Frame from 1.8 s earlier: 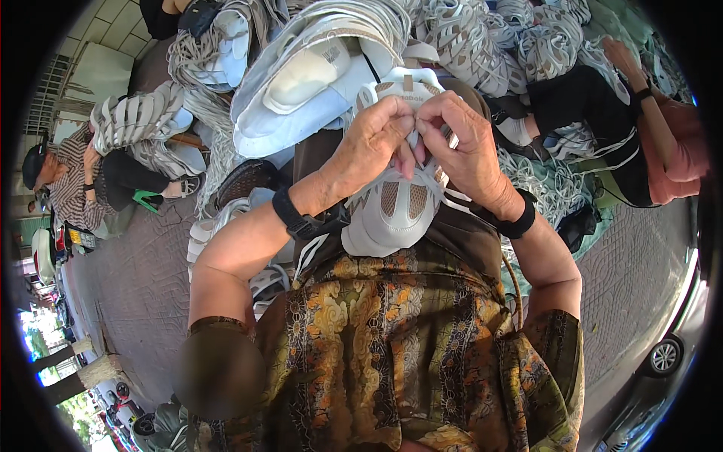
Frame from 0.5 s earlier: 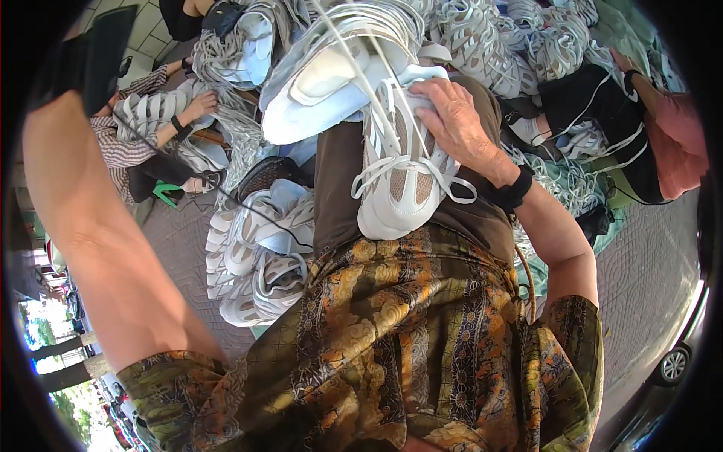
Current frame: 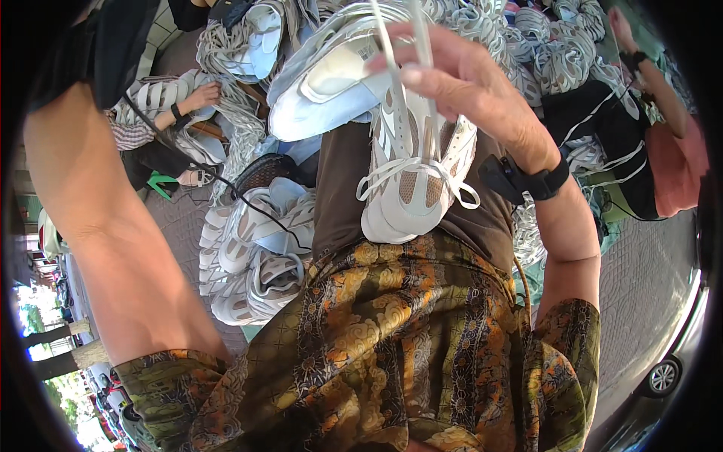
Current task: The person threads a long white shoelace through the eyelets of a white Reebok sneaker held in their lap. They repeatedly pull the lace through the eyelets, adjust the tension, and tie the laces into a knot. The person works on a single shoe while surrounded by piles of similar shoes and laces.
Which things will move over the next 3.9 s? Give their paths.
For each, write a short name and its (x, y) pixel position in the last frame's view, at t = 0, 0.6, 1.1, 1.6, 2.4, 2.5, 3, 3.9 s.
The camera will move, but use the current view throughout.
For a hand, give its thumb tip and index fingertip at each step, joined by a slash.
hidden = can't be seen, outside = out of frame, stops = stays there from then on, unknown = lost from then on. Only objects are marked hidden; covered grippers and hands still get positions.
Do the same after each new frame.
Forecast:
long white shoelace: (416, 141) (424, 125) (421, 147) (419, 141) (425, 138) stops
right hand: (408, 73)/(383, 48) (437, 106)/(430, 132) outside/(391, 10) outside outside/(451, 17) outside/(455, 20) outside/(452, 22) (473, 14)/(463, 31)

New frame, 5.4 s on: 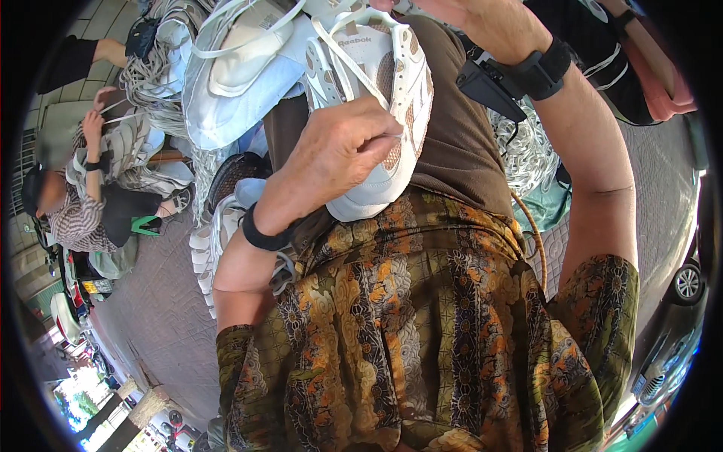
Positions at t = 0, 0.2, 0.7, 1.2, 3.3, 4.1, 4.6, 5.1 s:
white and beige Reebok sneaker upper: (378, 113) (379, 109) (369, 109) (372, 112) (371, 112) (358, 130) stops
long white shoelace: (364, 79) (364, 76) (361, 93) (364, 101) (393, 60) (357, 65) (416, 75) (349, 92)
left hand: (389, 139)/(394, 128) (369, 119)/(384, 106) (401, 178)/(416, 161) (399, 169)/(410, 155) (390, 156)/(394, 145) (348, 57)/(367, 65) (396, 89)/(409, 82) (277, 29)/(292, 32)

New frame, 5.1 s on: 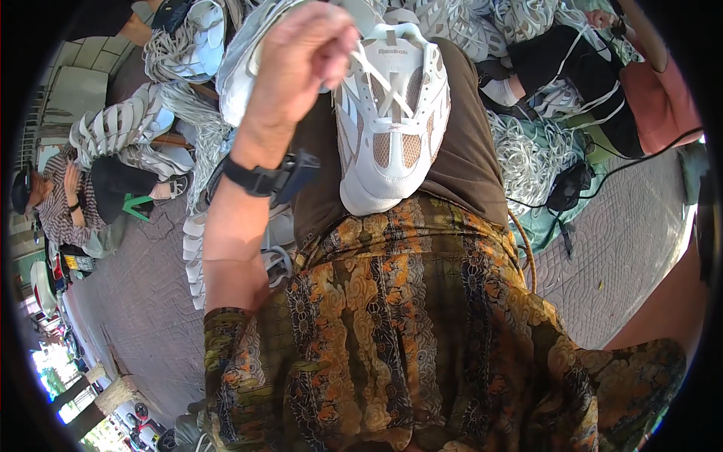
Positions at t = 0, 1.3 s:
white and beige Reebok sneaker upper: (392, 120) (378, 116)
long white shoelace: (386, 90) (367, 113)
left hand: (336, 23)/(347, 28) (274, 152)/(272, 135)

